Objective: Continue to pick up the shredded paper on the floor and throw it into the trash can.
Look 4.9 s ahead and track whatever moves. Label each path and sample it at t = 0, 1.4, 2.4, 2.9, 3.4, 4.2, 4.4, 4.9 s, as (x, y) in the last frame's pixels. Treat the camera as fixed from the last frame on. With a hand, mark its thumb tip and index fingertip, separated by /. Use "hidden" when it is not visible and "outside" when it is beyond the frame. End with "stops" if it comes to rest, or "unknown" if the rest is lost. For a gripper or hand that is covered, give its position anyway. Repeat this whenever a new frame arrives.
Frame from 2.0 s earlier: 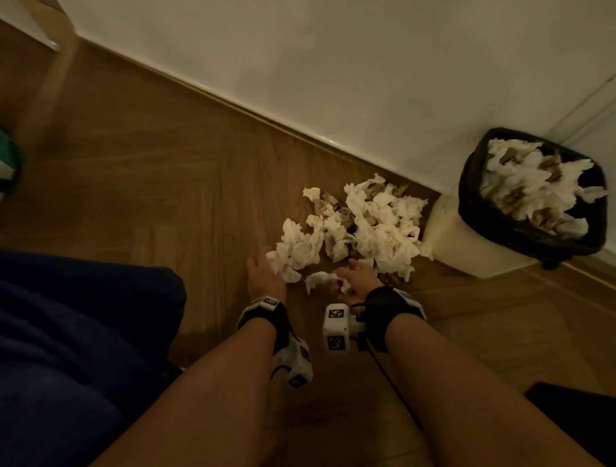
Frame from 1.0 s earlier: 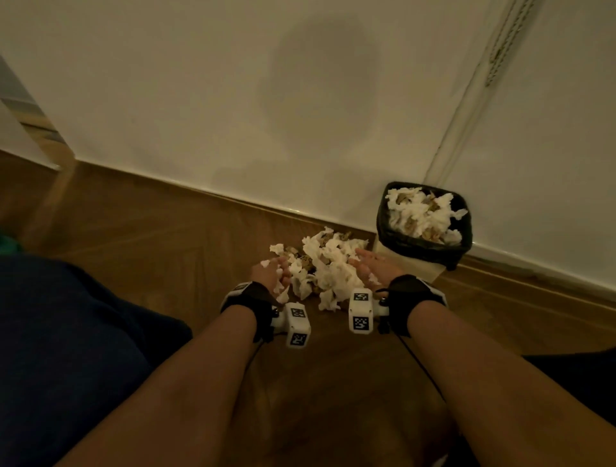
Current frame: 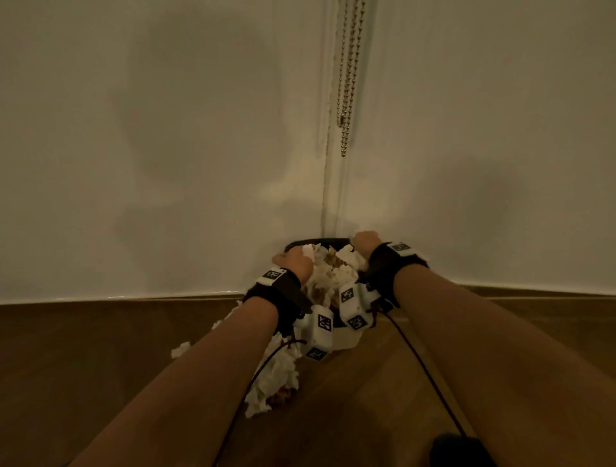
handful of shredded paper: (310, 253) (313, 267) hidden hidden hidden hidden hidden hidden
small white paper scrap: hidden hidden hidden (253, 402) (253, 402) (231, 431) (233, 436) (257, 439)
left hand: (302, 252)/(299, 253) (326, 286)/(322, 279) (198, 389)/(207, 373) (220, 444)/(201, 422) (192, 455)/(185, 448) (174, 462)/(168, 450) (174, 452)/(168, 443) (177, 441)/(171, 428)
right hand: (357, 241)/(354, 247) (334, 278)/(338, 278) (259, 349)/(261, 349) (264, 420)/(263, 411) (254, 420)/(252, 413) (236, 444)/(240, 425) (242, 460)/(231, 442) (253, 442)/(258, 436)

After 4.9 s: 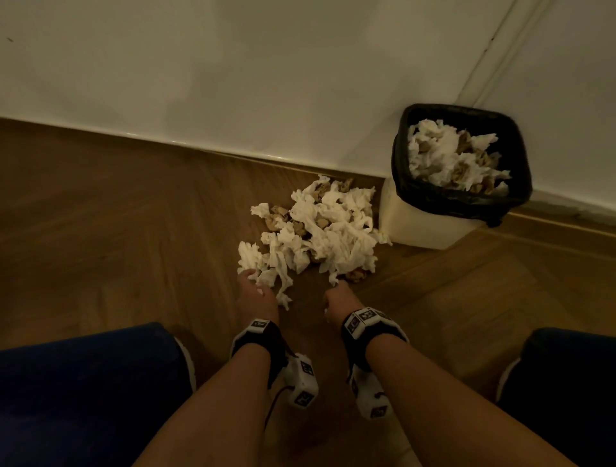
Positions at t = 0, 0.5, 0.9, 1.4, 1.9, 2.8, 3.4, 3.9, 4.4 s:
twisted white paper scrap: (274, 280) (323, 227) (378, 167) (481, 54) hidden hidden hidden hidden hidden
small white paper scrap: (328, 302) (378, 251) (431, 196) (525, 97) hidden hidden hidden hidden hidden
left hand: (258, 282)/(251, 271) (281, 246)/(292, 282) (363, 129)/(365, 159) (503, 57)/(485, 39) (457, 89)/(442, 95) (303, 241)/(308, 232) (289, 301)/(292, 267) (292, 286)/(292, 281) (285, 288)/(293, 266)
right hand: (327, 303)/(329, 300) (343, 276)/(360, 301) (460, 120)/(453, 127) (525, 98)/(549, 81) (520, 115)/(516, 111) (374, 209)/(369, 215) (352, 284)/(342, 272) (345, 302)/(339, 274) (348, 287)/(348, 274)

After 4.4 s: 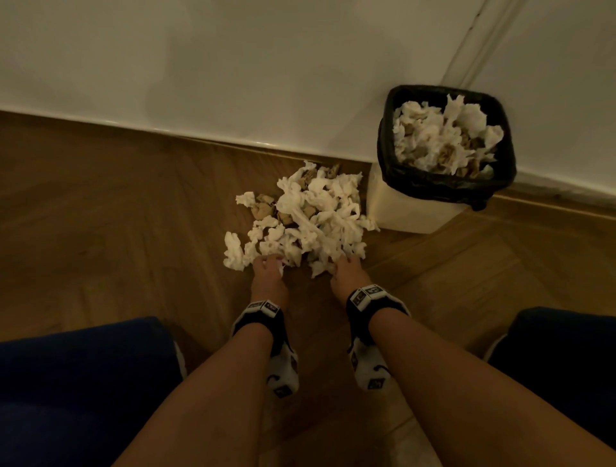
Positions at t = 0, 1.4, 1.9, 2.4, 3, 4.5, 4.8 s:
handful of shredded paper: (277, 262) (290, 288) (342, 223) (419, 123) (458, 132) hidden hidden
handful of white and brown paper: (343, 256) (365, 270) (421, 211) (497, 133) (447, 146) hidden hidden
long white paper strip: hidden (326, 285) (326, 285) (326, 285) (326, 285) (333, 266) (332, 264)
left hand: (273, 280)/(281, 257) (274, 262)/(266, 261) unknown
right hand: (336, 277)/(337, 263) (368, 257)/(363, 247) (452, 169)/(425, 189) (527, 93)/(505, 108) (455, 159)/(455, 153) (375, 253)/(369, 252) (360, 273)/(350, 258)

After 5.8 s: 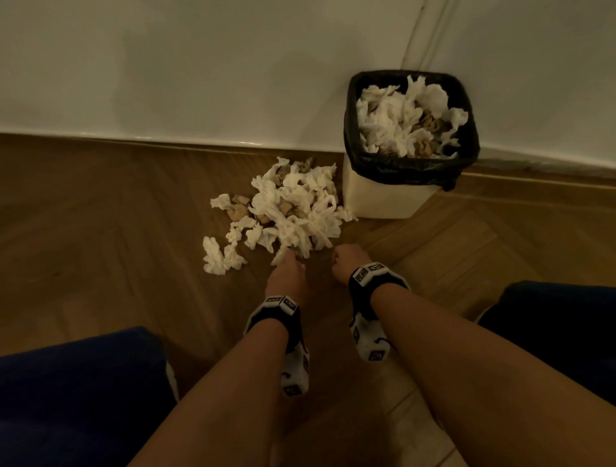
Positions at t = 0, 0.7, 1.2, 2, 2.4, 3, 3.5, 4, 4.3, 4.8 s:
crumpled white paper wad: (219, 256) (219, 256) (219, 256) (219, 256) (219, 256) (219, 256) (219, 256) (219, 256) (217, 250) (233, 266)
long white paper strip: hidden hidden outside (431, 35) hidden hidden hidden hidden hidden hidden
small bunch of paper shreds: hidden hidden hidden (463, 53) (437, 98) (431, 76) hidden hidden hidden hidden
left hand: (301, 262)/(299, 261) (340, 183)/(326, 203) (451, 23)/(446, 42) (411, 54)/(414, 50) (398, 88)/(408, 88) (369, 88)/(382, 95) (267, 120)/(282, 122) (215, 262)/(209, 247) (246, 259)/(235, 242) (236, 273)/(228, 262)
right hand: (336, 261)/(337, 261) (388, 183)/(383, 181) (540, 28)/outside (449, 61)/(453, 63) (438, 99)/(439, 97) (444, 85)/(429, 94) (331, 124)/(324, 141) (295, 224)/(291, 230) (277, 238)/(274, 240) (280, 253)/(276, 246)

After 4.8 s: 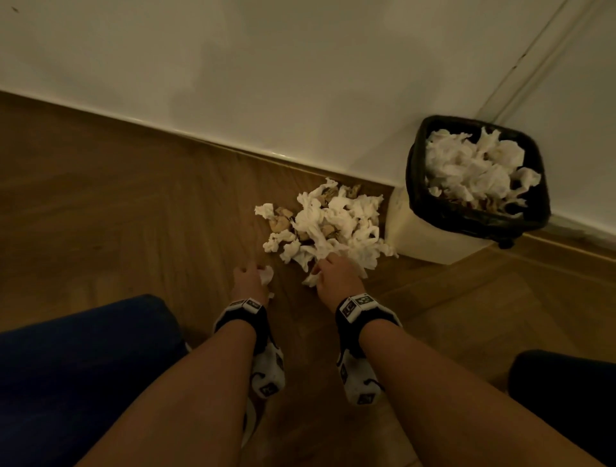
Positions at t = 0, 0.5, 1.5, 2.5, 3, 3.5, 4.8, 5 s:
crumpled white paper wad: (265, 276) (268, 274) (312, 207) (440, 135) (522, 90) hidden hidden hidden
small bunch of paper shreds: (313, 278) (308, 282) hidden hidden (545, 139) hidden hidden hidden
left hand: (267, 283)/(260, 271) (263, 275)/(267, 270) (337, 214)/(338, 191) (524, 63)/(517, 67) (525, 98)/(507, 91) (493, 116)/(478, 113) (320, 296)/(318, 278) (312, 295)/(307, 284)
right hand: (317, 274)/(313, 266) (316, 304)/(310, 292) (391, 217)/(383, 196) outside (555, 133)/(553, 146) (565, 146)/(558, 142) (338, 280)/(332, 282) (334, 283)/(329, 279)

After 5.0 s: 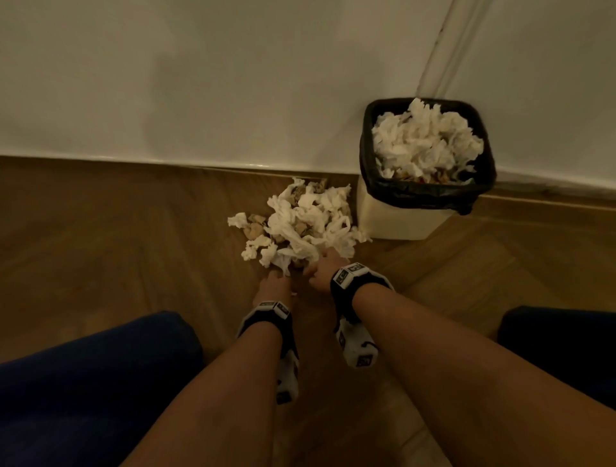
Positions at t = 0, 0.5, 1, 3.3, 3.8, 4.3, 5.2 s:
handful of shredded paper: (284, 271) (282, 268) (289, 268) hidden (427, 104) (398, 125) hidden
handful of white paper shreds: (337, 243) (332, 237) (339, 246) hidden hidden (483, 138) hidden
left hand: (294, 293)/(288, 284) (282, 277)/(282, 275) (290, 264)/(289, 279) (409, 102)/(413, 77) (439, 98)/(433, 93) (394, 126)/(401, 128) (294, 269)/(296, 266)
right hand: (310, 278)/(307, 275) (323, 247)/(325, 240) (335, 228)/(337, 233) unknown

